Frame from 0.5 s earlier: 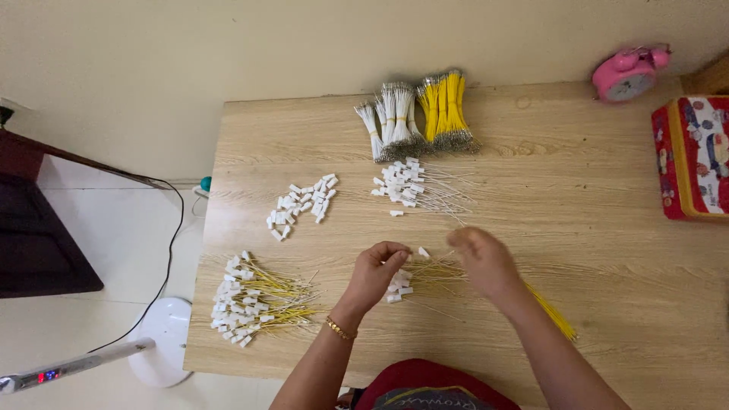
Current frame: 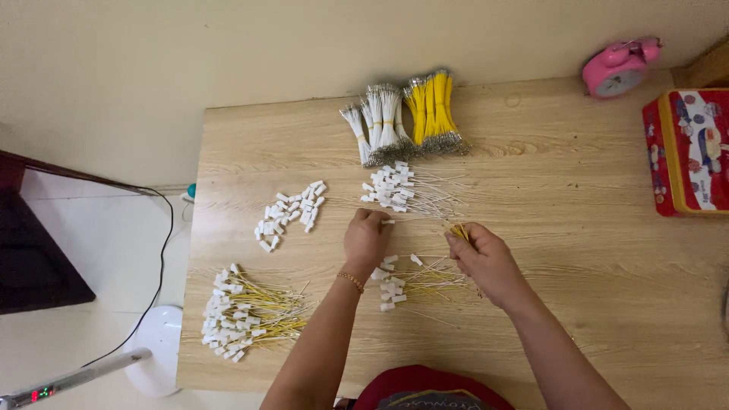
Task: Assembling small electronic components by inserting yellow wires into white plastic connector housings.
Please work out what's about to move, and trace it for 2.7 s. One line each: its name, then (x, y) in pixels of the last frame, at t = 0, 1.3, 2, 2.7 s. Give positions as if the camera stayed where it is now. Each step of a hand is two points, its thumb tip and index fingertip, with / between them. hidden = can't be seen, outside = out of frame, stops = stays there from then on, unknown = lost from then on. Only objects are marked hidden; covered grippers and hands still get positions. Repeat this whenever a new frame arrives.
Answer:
white connector housing with white wire: (388, 222) (404, 255) stops
small bunch of yellow wires: (459, 232) (436, 248) (431, 248) (423, 253)
left hand: (389, 229)/(387, 221) (388, 253)/(397, 244) (396, 255)/(402, 246) (395, 258)/(398, 252)
right hand: (452, 235)/(453, 244) (430, 262)/(430, 264) (426, 263)/(428, 265) (421, 262)/(421, 266)

